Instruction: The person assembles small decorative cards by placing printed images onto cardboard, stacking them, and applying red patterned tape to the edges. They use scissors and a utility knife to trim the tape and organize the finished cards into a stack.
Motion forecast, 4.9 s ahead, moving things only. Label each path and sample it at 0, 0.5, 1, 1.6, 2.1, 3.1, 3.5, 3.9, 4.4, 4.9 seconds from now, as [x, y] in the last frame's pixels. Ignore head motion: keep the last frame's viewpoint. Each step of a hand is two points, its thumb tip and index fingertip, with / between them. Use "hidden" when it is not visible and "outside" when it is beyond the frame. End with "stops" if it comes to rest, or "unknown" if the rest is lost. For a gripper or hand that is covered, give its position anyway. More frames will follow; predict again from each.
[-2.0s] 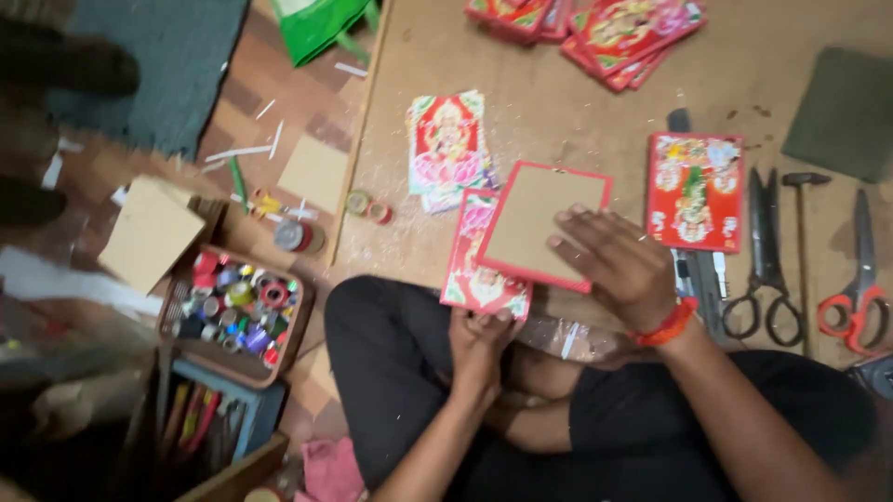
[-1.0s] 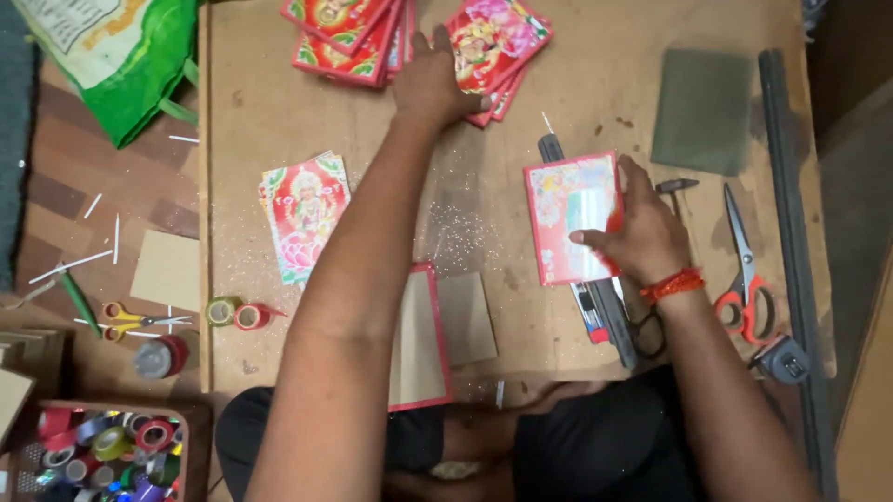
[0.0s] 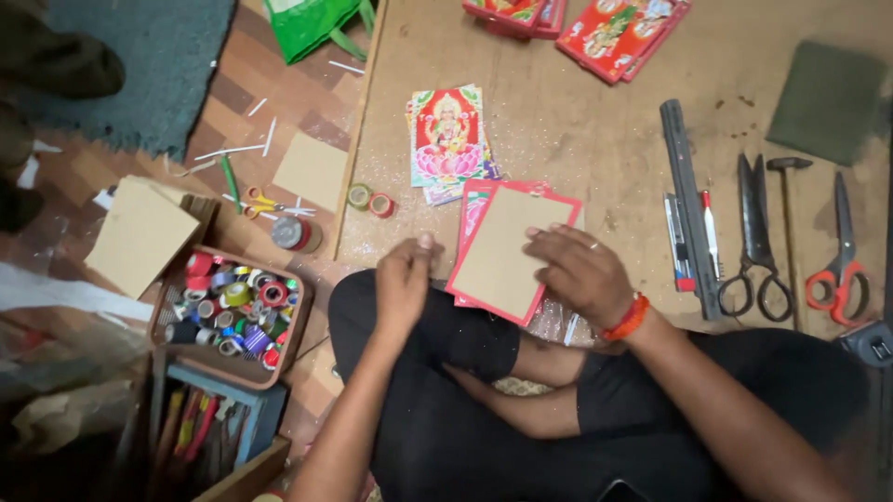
thick stack of red-edged cards: [491, 245] [491, 245] [491, 245] [491, 245] [500, 273] [505, 239] stops
bunch of red cards with green figure on top: [621, 31] [631, 19] [622, 54] [582, 138] [538, 211] [500, 264] [492, 280] [492, 280] [492, 280] hidden
bunch of red lotus goddess cards: [508, 11] [508, 11] [508, 11] [508, 11] [508, 11] [508, 11] outside [506, 2] [573, 169] [498, 237]
left hand: [428, 239]/[437, 250] [608, 59]/[591, 0] [608, 83]/[595, 61] [525, 169]/[524, 149] [453, 256]/[458, 237] [478, 234]/[457, 197] outside [498, 11]/[488, 11] [539, 203]/[537, 180] [450, 297]/[426, 244]
right hand: [537, 273]/[542, 267] [627, 86]/[662, 42] [679, 51]/[658, 68] [665, 112]/[656, 92] [581, 239]/[572, 232] [531, 248]/[552, 207] [580, 195]/[586, 167] [599, 189]/[603, 164] [645, 165]/[659, 135] [596, 170]/[601, 153]

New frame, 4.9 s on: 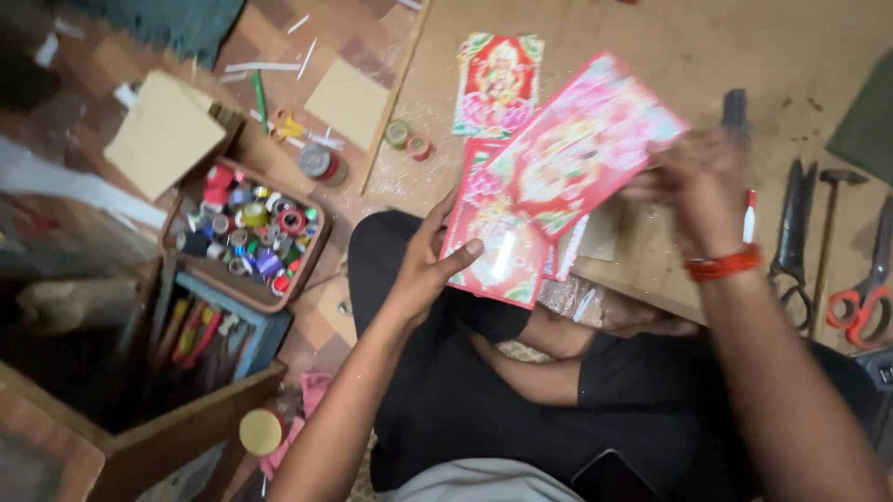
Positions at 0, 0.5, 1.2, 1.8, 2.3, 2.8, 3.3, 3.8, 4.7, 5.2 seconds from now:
thick stack of red-edged cards: [554, 194] [554, 194] [554, 194] [533, 199] [531, 189] [531, 189] [531, 189] [531, 189] [539, 196] [542, 208]
bunch of red lotus goddess cards: [537, 195] [516, 226] [506, 269] [528, 196] [531, 195] [531, 195] hidden hidden hidden hidden
red card with blue and green deity picture: hidden hidden hidden [704, 226] [651, 240] [613, 235] hidden hidden hidden hidden
red-edged card with white and pink deity picture: hidden hidden hidden [778, 152] [708, 150] [790, 232] [618, 283] [540, 253] [544, 208] [542, 215]
left hand: [480, 245]/[462, 190] [441, 218]/[463, 183] [459, 273]/[469, 239] [498, 189]/[492, 152] [552, 235]/[558, 206] [562, 273]/[558, 242] [529, 260]/[532, 242] unknown
right hand: [655, 141]/[662, 125] [556, 293]/[553, 290] [565, 285]/[596, 218] [758, 270]/[823, 225] [721, 289]/[782, 228] [814, 310]/outside [658, 371]/[661, 368] [579, 292]/[601, 247] [549, 203]/[594, 157] [625, 194]/[581, 179]

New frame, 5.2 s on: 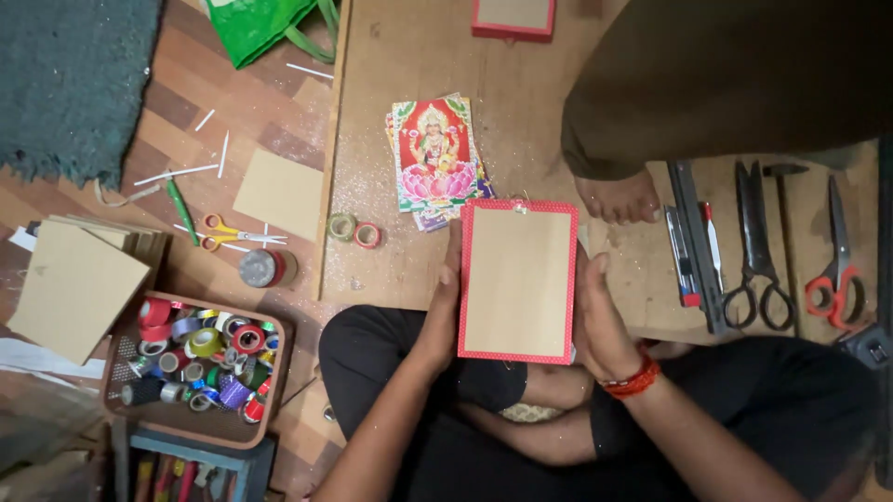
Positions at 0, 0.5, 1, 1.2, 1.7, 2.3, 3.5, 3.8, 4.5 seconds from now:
thick stack of red-edged cards: [518, 282] [510, 287] [503, 314] [503, 314] [503, 314] [496, 254] [496, 230] [490, 246] [558, 89]
small stack of red-edged cards with cardboard backs: [512, 17] [512, 17] outside [523, 2] [525, 238] [511, 279] hidden hidden hidden
red-edged card with white and pink deity picture: [518, 282] [509, 287] [502, 320] [502, 320] [502, 320] hidden hidden hidden hidden
left hand: [448, 270]/[456, 221] [429, 238]/[446, 212] outside outside/[491, 11] [461, 270]/[456, 215] [420, 324]/[446, 279] unknown
right hand: [602, 260]/[549, 240] [597, 264]/[562, 237] outside [557, 24]/[553, 23] [576, 291]/[589, 207] [609, 186]/[558, 168] [569, 299]/[580, 226] [579, 289]/[618, 217] [646, 110]/[631, 80]

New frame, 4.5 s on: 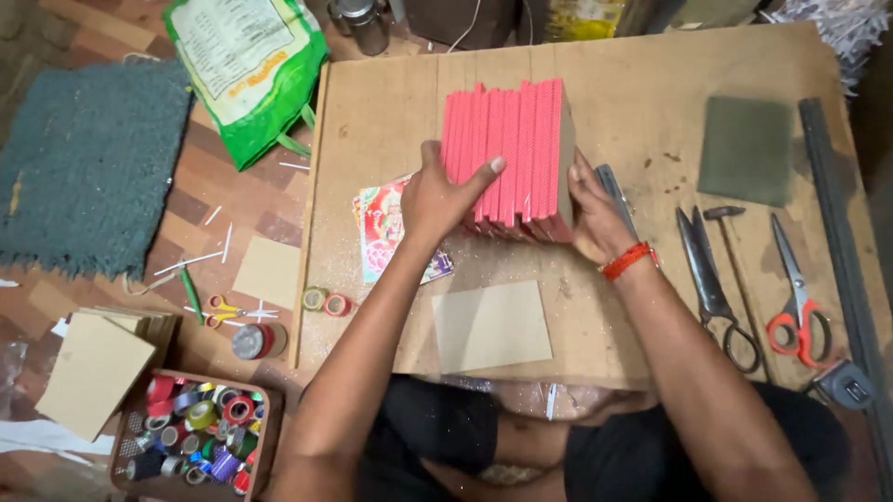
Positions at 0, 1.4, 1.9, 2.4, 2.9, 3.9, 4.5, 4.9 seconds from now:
thick stack of red-edged cards: [508, 159] [532, 164] [536, 168] [526, 176] [515, 169] [522, 167] stops
left hand: [500, 170]/[446, 158] [510, 206]/[432, 179] [492, 154]/[480, 138] [473, 130]/[475, 117] [450, 165]/[421, 146] [447, 169]/[426, 146] [496, 171]/[456, 120] [507, 187]/[467, 107]
right hand: [574, 172]/[564, 147] [592, 175]/[609, 121] [603, 141]/[593, 115] [582, 196]/[603, 178] [598, 117]/[555, 100] [587, 94]/[543, 81] [556, 218]/[529, 161] [558, 218]/[530, 164]

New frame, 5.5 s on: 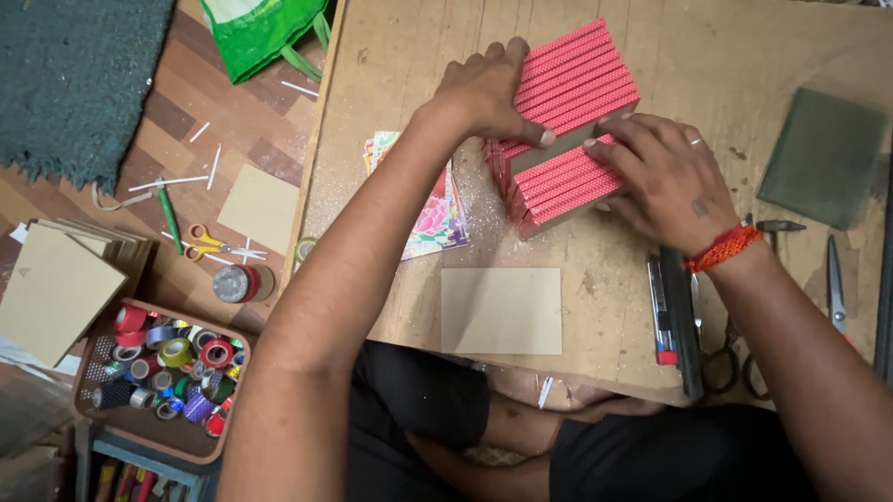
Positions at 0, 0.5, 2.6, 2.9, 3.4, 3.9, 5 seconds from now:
thick stack of red-edged cards: [565, 125] [565, 135] [387, 10] [398, 29] [396, 33] [401, 46] [395, 48]
left hand: [543, 148]/[517, 59] [573, 155]/[557, 34] unknown
right hand: [605, 203]/[596, 144] [610, 208]/[601, 144] outside outside outside outside/[483, 6] outside

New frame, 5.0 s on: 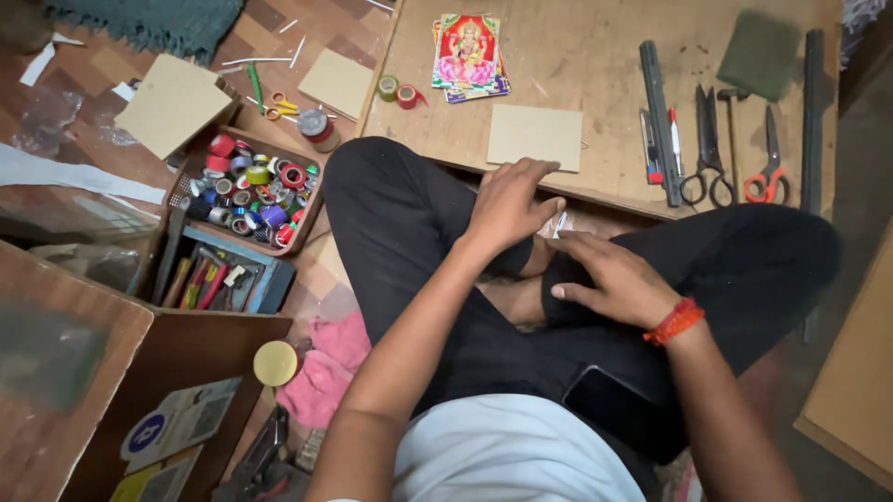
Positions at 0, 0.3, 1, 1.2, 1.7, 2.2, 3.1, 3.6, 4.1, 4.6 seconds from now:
printed picture of goddess on lotus: [466, 52] [466, 52] [466, 52] [466, 52] [476, 42] [573, 30] [534, 153] [536, 145] [535, 145] [525, 157]
left hand: [558, 205]/[554, 166] [572, 206]/[571, 168] [488, 160]/[484, 137] [464, 98]/[448, 72] [446, 69]/[439, 31] [531, 49]/[539, 40] [499, 187]/[492, 141] [491, 179]/[493, 158] [489, 182]/[492, 161] [473, 188]/[479, 168]
right hand: [559, 292]/[556, 240] [528, 314]/[524, 270] [478, 341]/[481, 315] [495, 322]/[497, 295] [524, 238]/[538, 233] [591, 104]/[594, 76] [562, 190]/[569, 168] [564, 184]/[570, 166] [563, 185]/[568, 167] [547, 204]/[556, 187]

